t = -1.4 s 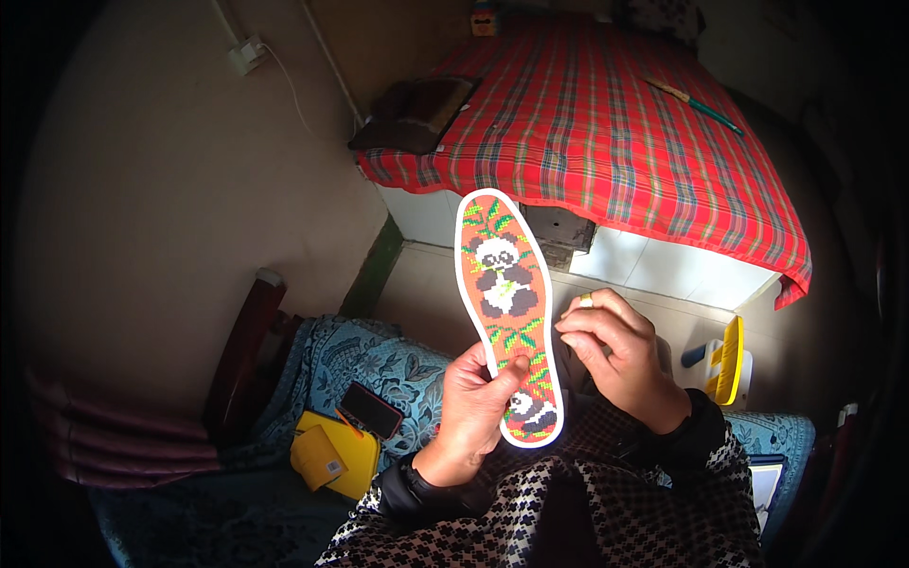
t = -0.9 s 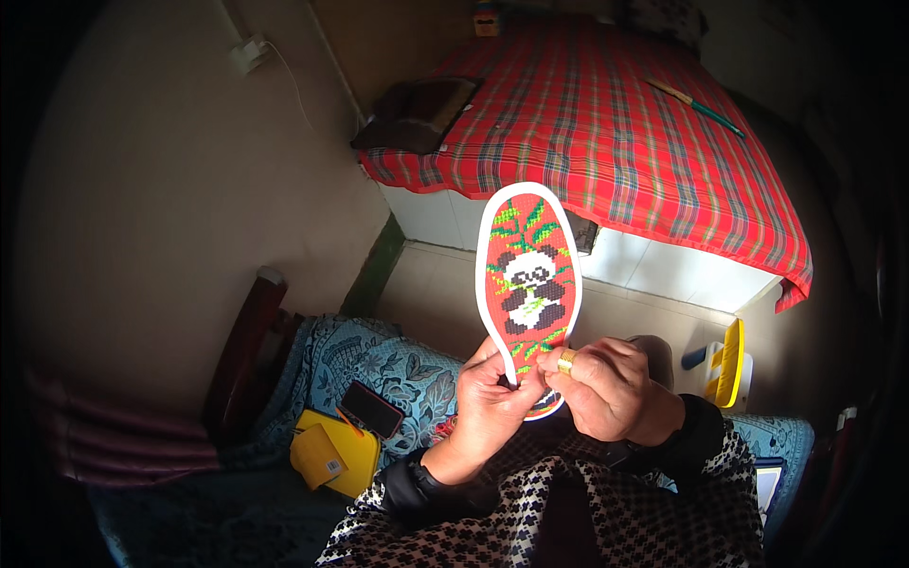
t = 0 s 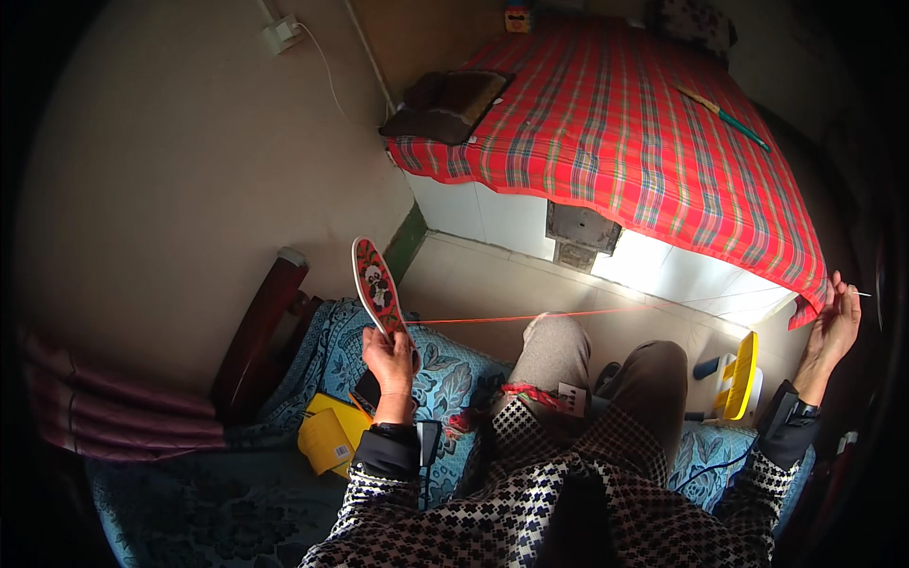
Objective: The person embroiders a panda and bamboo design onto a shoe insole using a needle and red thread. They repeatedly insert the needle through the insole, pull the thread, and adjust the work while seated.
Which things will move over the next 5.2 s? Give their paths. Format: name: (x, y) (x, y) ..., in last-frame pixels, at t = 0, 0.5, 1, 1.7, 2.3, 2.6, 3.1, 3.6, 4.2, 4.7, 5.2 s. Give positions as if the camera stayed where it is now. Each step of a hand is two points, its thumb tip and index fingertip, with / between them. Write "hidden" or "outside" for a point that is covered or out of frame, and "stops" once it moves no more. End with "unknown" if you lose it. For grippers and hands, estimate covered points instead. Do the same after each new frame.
panda-pattern shoe insole: (381, 301) (512, 297) (516, 297) (548, 299) (543, 309) (566, 330) (567, 311) (764, 141) hidden hidden hidden
needle with red thread: (861, 294) (571, 350) (570, 350) (564, 350) hidden hidden hidden hidden hidden hidden hidden
left hand: (399, 329)/(397, 330) (534, 352)/(527, 323) (538, 358)/(531, 326) (551, 361)/(542, 350) (541, 344)/(543, 338) (557, 356)/(558, 339) (567, 322)/(560, 322) (756, 139)/(755, 151) unknown
right hand: (848, 284)/(845, 276) (603, 367)/(599, 347) (604, 372)/(598, 351) (583, 380)/(585, 354) (636, 344)/(645, 331) (645, 366)/(648, 357) (643, 369)/(642, 361) (787, 310)/(782, 310) unknown

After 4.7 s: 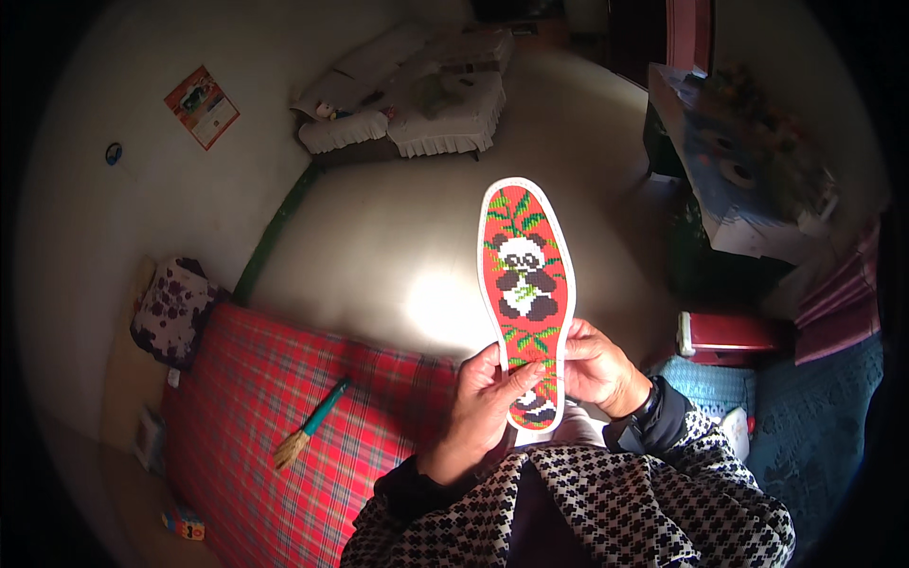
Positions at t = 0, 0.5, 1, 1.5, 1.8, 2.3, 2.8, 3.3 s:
panda-pattern shoe insole: (528, 305) (561, 139) (550, 66) (522, 46) (546, 35) (559, 29) (552, 22) (561, 20)
needle with red thread: hidden (590, 153) (652, 160) (695, 240) (664, 135) (565, 29) (555, 21) (565, 18)
left hand: (538, 368)/(539, 341) (572, 166)/(569, 158) (554, 78)/(555, 76) (528, 53)/(527, 50) (547, 38)/(548, 38) (561, 29)/(575, 33) (553, 22)/(566, 24) (564, 20)/(575, 22)
right hand: (558, 336)/(529, 322) (596, 144)/(592, 142) (661, 164)/(659, 162) (695, 240)/(697, 244) (669, 132)/(669, 133) (573, 34)/(570, 27) (561, 26)/(557, 17) (571, 22)/(567, 16)

